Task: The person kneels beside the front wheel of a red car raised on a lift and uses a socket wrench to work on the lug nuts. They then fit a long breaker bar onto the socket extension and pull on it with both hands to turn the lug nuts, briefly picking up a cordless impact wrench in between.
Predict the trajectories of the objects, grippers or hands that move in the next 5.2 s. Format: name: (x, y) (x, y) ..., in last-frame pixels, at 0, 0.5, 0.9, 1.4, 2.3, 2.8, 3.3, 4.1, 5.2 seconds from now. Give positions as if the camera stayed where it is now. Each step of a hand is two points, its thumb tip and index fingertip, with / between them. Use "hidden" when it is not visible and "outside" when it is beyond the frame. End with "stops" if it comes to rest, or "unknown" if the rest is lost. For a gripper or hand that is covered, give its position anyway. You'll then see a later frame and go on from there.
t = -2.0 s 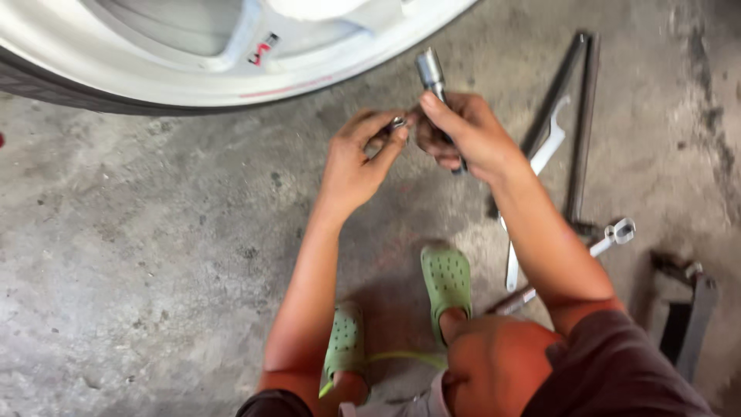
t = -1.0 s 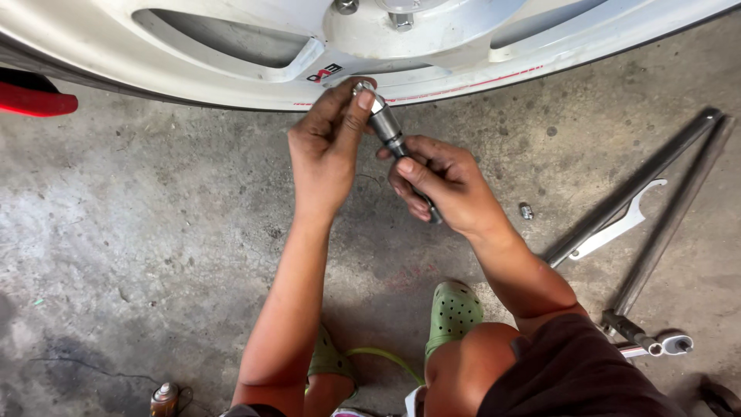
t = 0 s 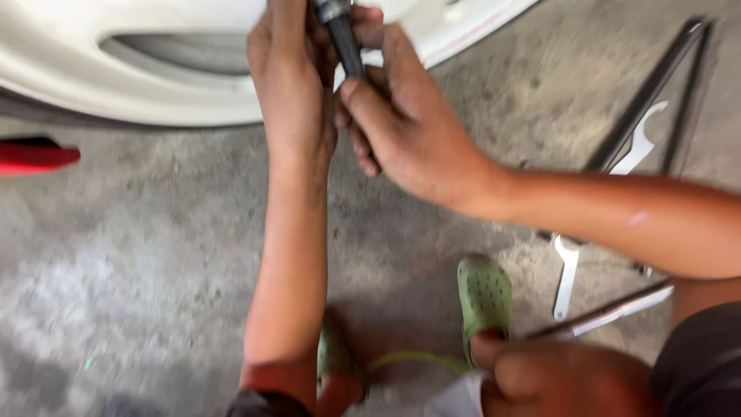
socket with black extension bar: (347, 49) (328, 48) (323, 39) (320, 40) (326, 35) (339, 56) (347, 62) (351, 63) outside
left hand: outside (284, 4)/outside (287, 9)/outside outside/(331, 3) (289, 3)/(340, 4) (288, 8)/(335, 17) outside/(326, 18) (336, 11)/(333, 31) (348, 79)/(363, 83)
right hand: (348, 91)/(336, 47) (326, 61)/(296, 9) (325, 63)/outside (327, 45)/(305, 13) (344, 98)/(354, 32) (344, 62)/(329, 80) (329, 108)/(364, 79) (339, 104)/(375, 100) (392, 68)/outside

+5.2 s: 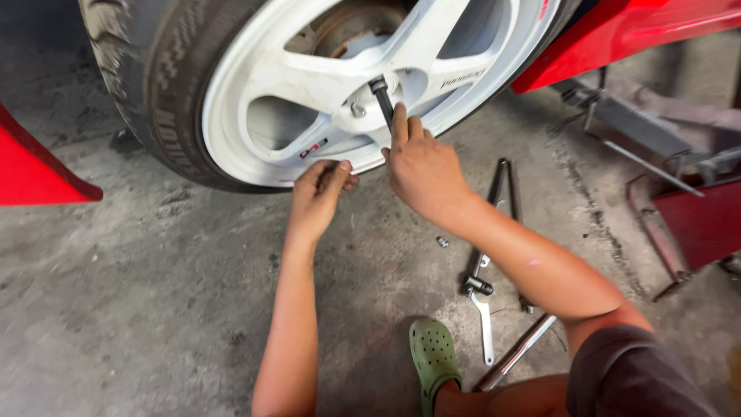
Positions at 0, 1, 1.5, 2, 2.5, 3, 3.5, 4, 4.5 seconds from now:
socket with black extension bar: (387, 109) (400, 119) (405, 114) (402, 117) (395, 120) (388, 117) stops
left hand: (346, 163)/(350, 168) (363, 178)/(367, 183) (376, 172)/(378, 178) (385, 156)/(394, 160) (391, 134)/(407, 132) (387, 131)/(400, 134) (401, 125)/(385, 142) (382, 123)/(404, 133) (395, 125)/(393, 139)
right hand: (387, 153)/(406, 104) (388, 135)/(413, 118) (419, 117)/(393, 133) (393, 174)/(424, 136) (394, 157)/(415, 137) (409, 139)/(387, 151) (390, 166)/(414, 155) (402, 139)/(389, 160) (384, 157)/(406, 164)

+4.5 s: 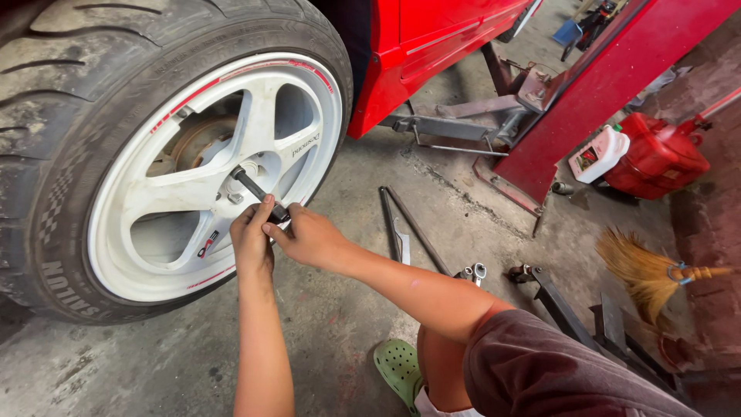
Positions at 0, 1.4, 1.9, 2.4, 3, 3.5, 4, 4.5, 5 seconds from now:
socket with black extension bar: (259, 193) (259, 188) (259, 187) (258, 185) (257, 181) (259, 177) (292, 208) (431, 282) (444, 298)
left hand: (268, 199)/(272, 210) (269, 197)/(276, 201) (252, 199)/(264, 208) (264, 218)/(268, 218) (279, 226)/(281, 229) (276, 235)/(274, 240) (294, 249)/(292, 253) (276, 312)/(277, 315) (302, 322)/(301, 326)
right hand: (268, 226)/(290, 224) (278, 220)/(285, 192) (264, 203)/(277, 198) (252, 183)/(256, 191) (252, 184)/(258, 181) (248, 172)/(249, 178) (292, 199)/(289, 214) (419, 280)/(425, 282) (427, 298)/(433, 300)

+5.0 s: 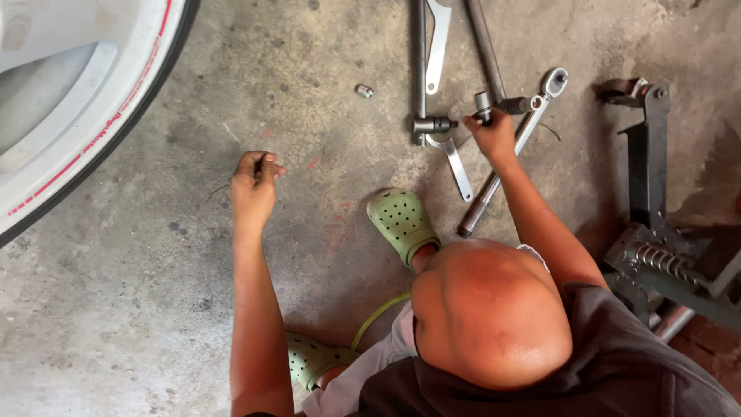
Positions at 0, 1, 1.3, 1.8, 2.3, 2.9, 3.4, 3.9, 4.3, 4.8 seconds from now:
socket with black extension bar: (485, 114) (274, 108) (199, 153) (195, 190) (230, 137) outside (70, 1) outside outside outside
chrome lug nut: (364, 90) (276, 123) (183, 148) (141, 199) (126, 98) outside hidden hidden hidden hidden
left hand: (269, 158)/(271, 159) (243, 128)/(276, 130) (147, 156)/(173, 153) (125, 198)/(132, 193) (97, 108)/(109, 92) outside outside outside outside outside
right hand: (459, 113)/(468, 115) (264, 139)/(268, 123) (204, 177)/(196, 146) (208, 208)/(184, 185) (196, 133)/(179, 124) (75, 8)/outside (151, 94)/(115, 6) (127, 47)/(139, 50) (124, 71)/(130, 53) (116, 76)/(135, 62)

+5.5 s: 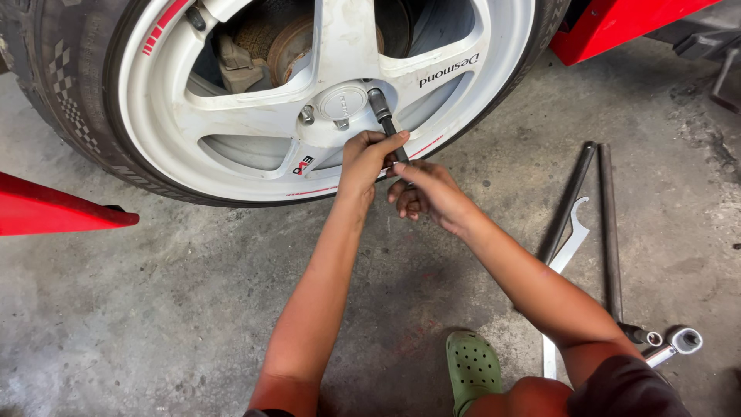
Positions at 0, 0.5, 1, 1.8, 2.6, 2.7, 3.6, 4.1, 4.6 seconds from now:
socket with black extension bar: (390, 131) (394, 136) (393, 134) (391, 135) (393, 126) (396, 126) (401, 262) (395, 300) (403, 285)
left hand: (402, 133)/(391, 142) (393, 137)/(397, 136) (380, 126)/(400, 138) (384, 137)/(401, 138) (366, 171)/(372, 181) (362, 198)/(368, 207) (369, 242)/(395, 249) (398, 262)/(398, 285) (415, 274)/(411, 292)
right hand: (400, 166)/(390, 174) (417, 155)/(391, 174) (408, 170)/(402, 173) (405, 169)/(405, 169) (392, 172)/(409, 122) (395, 153)/(410, 123) (405, 269)/(401, 248) (549, 256)/(551, 237) (546, 268)/(528, 262)

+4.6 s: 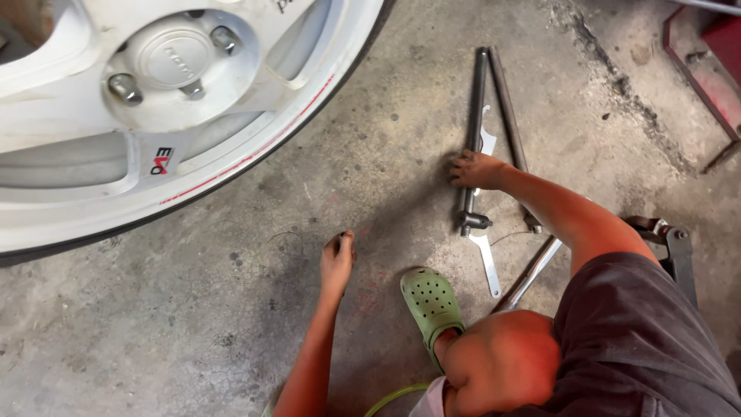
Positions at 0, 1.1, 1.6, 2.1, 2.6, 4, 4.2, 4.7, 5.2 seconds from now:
socket with black extension bar: (340, 247) (290, 239) (281, 264) (233, 262) (275, 254) (316, 227) (339, 233) (294, 180) (237, 135)
long steel breaker bar: (475, 137) (365, 249) (349, 251) (362, 247) (360, 251) (438, 222) (466, 199) (444, 238) (389, 175)
left hand: (348, 231)/(350, 251) (270, 221)/(296, 250) (292, 231)/(310, 248) (170, 247)/(213, 266) (222, 249)/(243, 264) (332, 237)/(352, 245) (367, 249)/(373, 253) (344, 222)/(334, 216) (289, 167)/(301, 160)
right hand: (467, 183)/(449, 183) (369, 209)/(372, 235) (363, 212)/(376, 239) (387, 205)/(381, 229) (392, 217)/(384, 241) (357, 294)/(381, 264) (371, 320)/(403, 273) (494, 223)/(491, 194) (476, 128)/(467, 96)

